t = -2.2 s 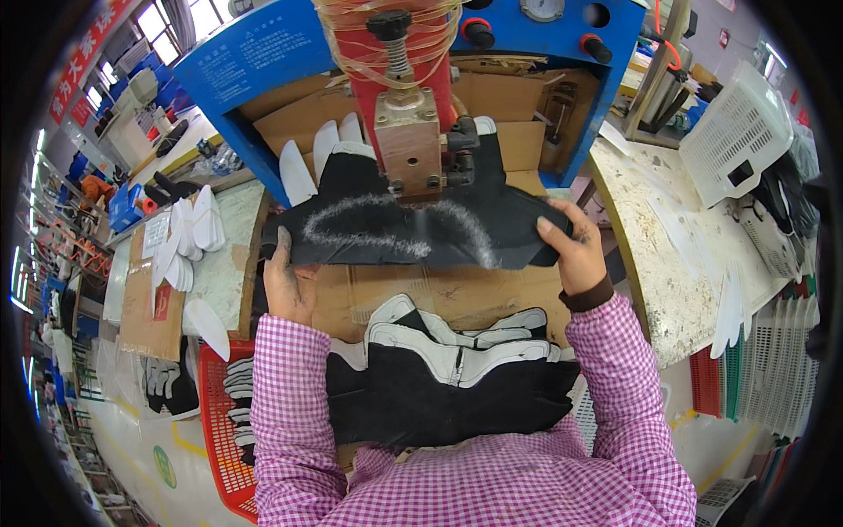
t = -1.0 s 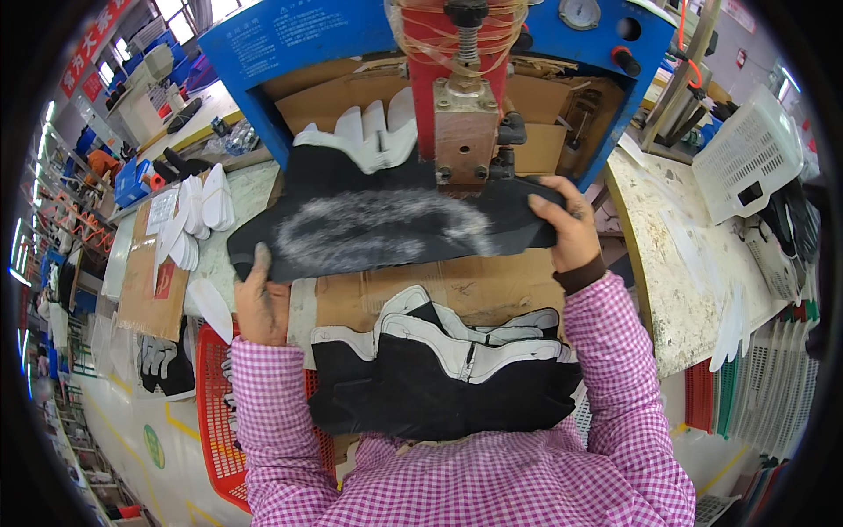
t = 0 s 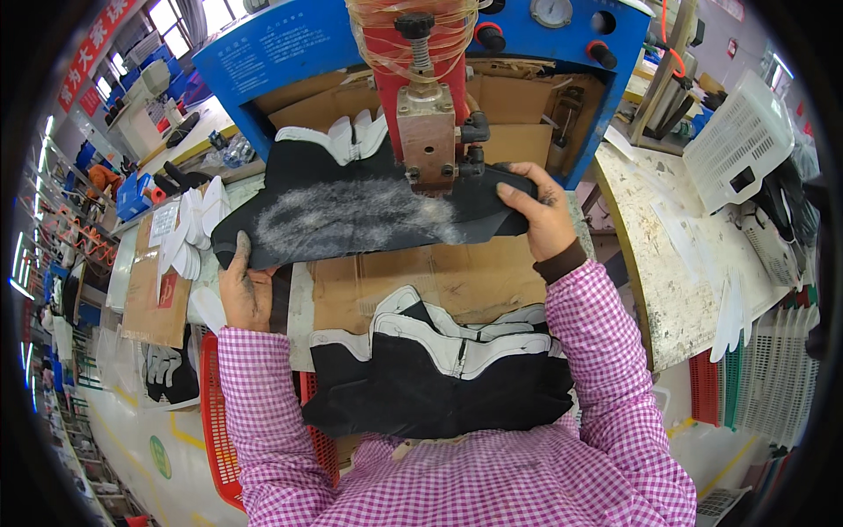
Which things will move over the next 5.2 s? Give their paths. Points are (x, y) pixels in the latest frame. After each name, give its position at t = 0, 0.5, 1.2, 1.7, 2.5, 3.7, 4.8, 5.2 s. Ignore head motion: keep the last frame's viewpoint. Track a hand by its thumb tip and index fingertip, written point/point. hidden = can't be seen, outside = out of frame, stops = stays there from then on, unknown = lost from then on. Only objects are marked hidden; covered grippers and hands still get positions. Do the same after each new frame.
black shoe upper with white trim: (362, 204) (475, 346) (471, 343) (471, 343) (471, 343) (447, 351) (440, 327) (438, 325)
white half-moon insert: (312, 171) (312, 171) (305, 180) (331, 323) (383, 424) (508, 353) (438, 382) (441, 379)
left hand: (239, 235)/(251, 224) (321, 344)/(329, 341) (325, 192)/(272, 183) (314, 307)/(349, 291) (373, 387)/(395, 337) (394, 378)/(407, 377) (415, 361)/(417, 353) (417, 362)/(423, 348)
right hand: (504, 192)/(507, 175) (625, 346)/(617, 321) (632, 314)/(626, 306) (456, 409)/(439, 367) (496, 409)/(492, 397) (558, 351)/(561, 338) (488, 402)/(496, 401) (496, 400)/(502, 402)

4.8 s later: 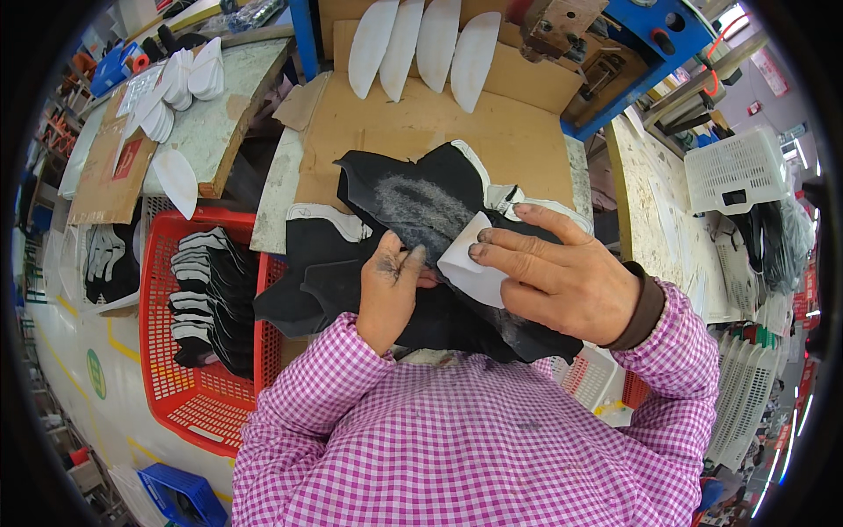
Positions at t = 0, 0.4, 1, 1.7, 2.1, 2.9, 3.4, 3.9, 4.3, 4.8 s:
black shoe upper with white trim: (441, 224) (440, 221) (451, 216) (446, 213) (466, 228) (412, 155) (440, 150) (415, 168) (434, 207) (466, 205)
white half-moon insert: (470, 263) (470, 263) (465, 264) (458, 263) (472, 276) (422, 204) (461, 212) (430, 223) (452, 242) (493, 268)
left hand: (419, 249)/(421, 242) (421, 251)/(429, 238) (450, 278)/(456, 233) (441, 242)/(437, 235) (448, 250)/(437, 250) (363, 197)/(359, 177) (400, 226)/(405, 197) (387, 234)/(386, 208) (412, 254)/(404, 224) (428, 278)/(429, 239)
right hand: (521, 296)/(534, 293) (520, 299)/(532, 299) (501, 306)/(510, 293) (504, 307)/(504, 300) (502, 330)/(511, 330) (609, 285)/(611, 227) (556, 228)/(554, 206) (556, 239)/(560, 211) (555, 266)/(560, 241) (540, 308)/(556, 240)

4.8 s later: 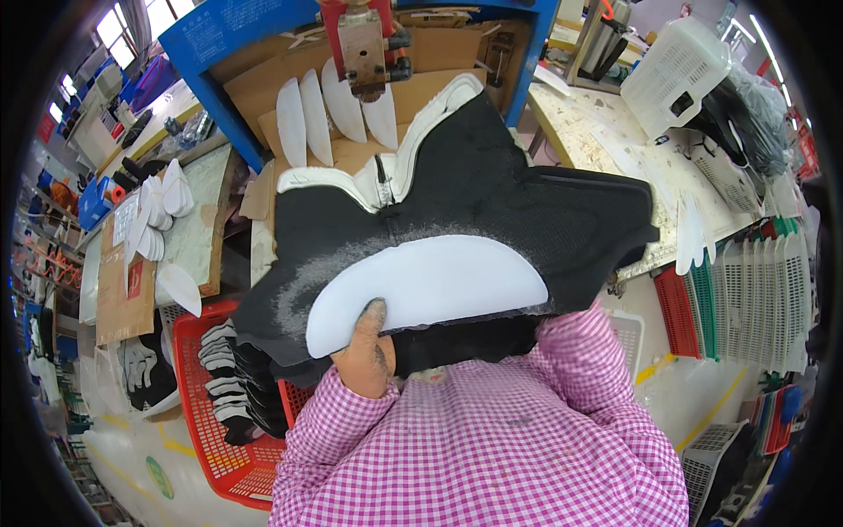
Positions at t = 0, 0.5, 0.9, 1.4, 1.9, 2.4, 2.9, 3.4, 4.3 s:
black shoe upper with white trim: (402, 235) (447, 229) (481, 199) (463, 207) (490, 191) (409, 254) (291, 388) (181, 472) (238, 359)
black shoe upper with white trim: (441, 343) (441, 343) (441, 343) (441, 343) (441, 343) (441, 343) (441, 343) (441, 343) (409, 339)
white half-moon insert: (424, 281) (460, 261) (484, 234) (475, 243) (504, 231) (433, 277) hidden hidden hidden
left hand: (369, 307)/(362, 276) (443, 292)/(439, 272) (442, 265)/(450, 257) (462, 300)/(451, 267) (452, 297)/(451, 266) (440, 301)/(425, 263) (163, 405)/(197, 353) (205, 464)/(197, 462) (212, 353)/(204, 338)
right hand: (497, 299)/(494, 232) (480, 269)/(481, 240) (514, 251)/(518, 224) (486, 257)/(489, 214) (527, 231)/(528, 212) (466, 274)/(467, 228) (331, 335)/(275, 346) (406, 263)/(350, 236) (468, 310)/(477, 283)

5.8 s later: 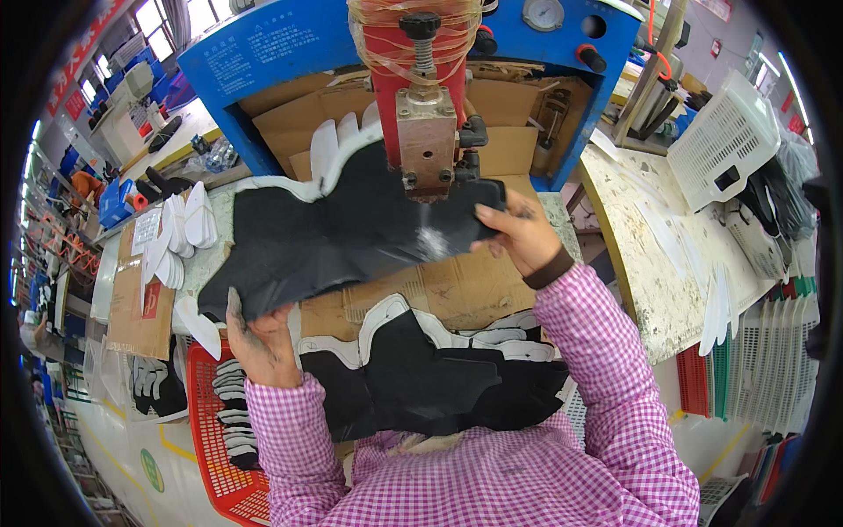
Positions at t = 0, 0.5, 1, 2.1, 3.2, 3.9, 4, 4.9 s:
black shoe upper with white trim: (336, 237) (516, 235) (482, 222) (375, 207) (453, 341) stops
white half-moon insert: (324, 152) (324, 152) (324, 152) hidden (315, 164) (363, 334) (365, 338) (406, 371)
left hand: (231, 293)/(239, 270) (386, 236)/(395, 226) (372, 241)/(361, 229) (263, 250)/(256, 231) (322, 189)/(286, 162) (311, 306)/(357, 284) (313, 305)/(342, 278) (359, 353)/(365, 306)
right hand: (481, 209)/(472, 202) (631, 269)/(627, 252) (605, 230)/(599, 217) (534, 202)/(525, 191) (603, 337)/(599, 330) (446, 399)/(429, 386) (453, 402)/(437, 391) (505, 390)/(507, 388)

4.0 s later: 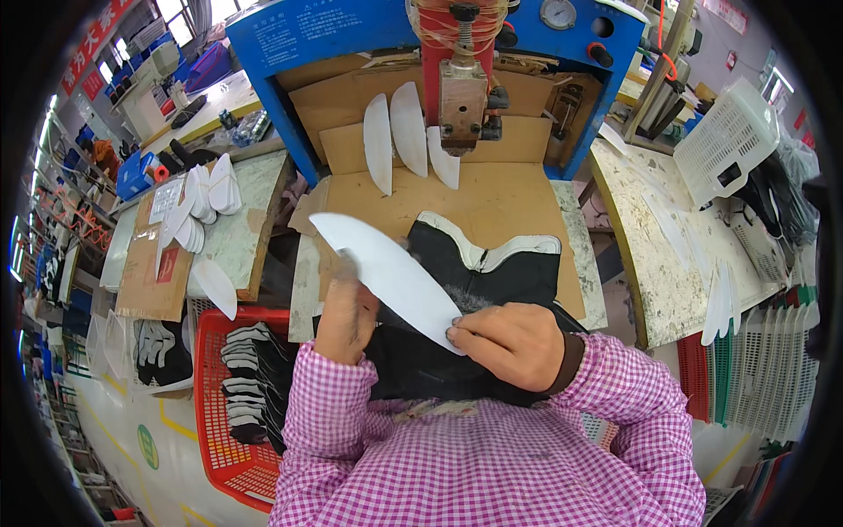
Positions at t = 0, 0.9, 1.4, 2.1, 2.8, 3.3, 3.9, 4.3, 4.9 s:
black shoe upper with white trim: (474, 296) (474, 296) (474, 296) (474, 296) (447, 294) (436, 288) (434, 286) (439, 279) (442, 267)
white half-moon insert: (391, 278) (436, 316) (495, 383) (535, 322) (478, 329) (435, 320) (436, 313) (435, 311) (447, 316)
left hand: (342, 251)/(368, 235) (383, 296)/(390, 259) (468, 374)/(486, 329) (409, 337)/(425, 338) (430, 312)/(434, 307) (435, 315)/(439, 304) (421, 324)/(431, 295) (452, 329)/(454, 288) (450, 300)/(451, 290)
right hand: (470, 345)/(457, 328) (519, 336)/(522, 330) (526, 356)/(526, 345) (564, 334)/(576, 324) (531, 332)/(496, 306) (498, 311)/(455, 307) (494, 326)/(463, 311) (485, 330)/(450, 316) (470, 319)/(424, 291)

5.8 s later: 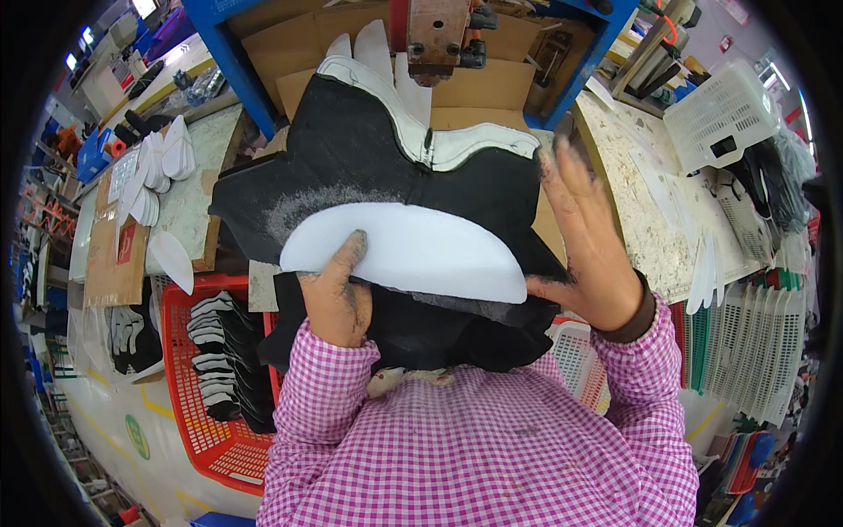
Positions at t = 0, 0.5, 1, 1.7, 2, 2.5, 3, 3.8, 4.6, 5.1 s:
black shoe upper with white trim: (402, 200) (386, 188) (395, 221) (414, 258) (413, 256) (413, 260) (437, 223) (466, 233) (393, 281) (281, 377)
white half-moon insert: (406, 250) (393, 228) (403, 259) (411, 283) (403, 281) (411, 287) (450, 264) (472, 265) hidden hidden
left hand: (353, 237)/(333, 213) (339, 242)/(335, 221) (366, 278)/(370, 277) (390, 298)/(385, 291) (379, 284)/(376, 271) (386, 302)/(372, 279) (375, 283)/(380, 256) (430, 294)/(420, 271) (431, 298)/(414, 252) (116, 360)/(140, 301)
right hand: (529, 287)/(542, 164) (514, 238)/(513, 202) (520, 239)/(528, 210) (441, 318)/(422, 286) (435, 321)/(419, 286) (444, 325)/(434, 301) (493, 309)/(478, 257) (495, 271)/(493, 256) (445, 289)/(420, 239) (353, 321)/(281, 328)

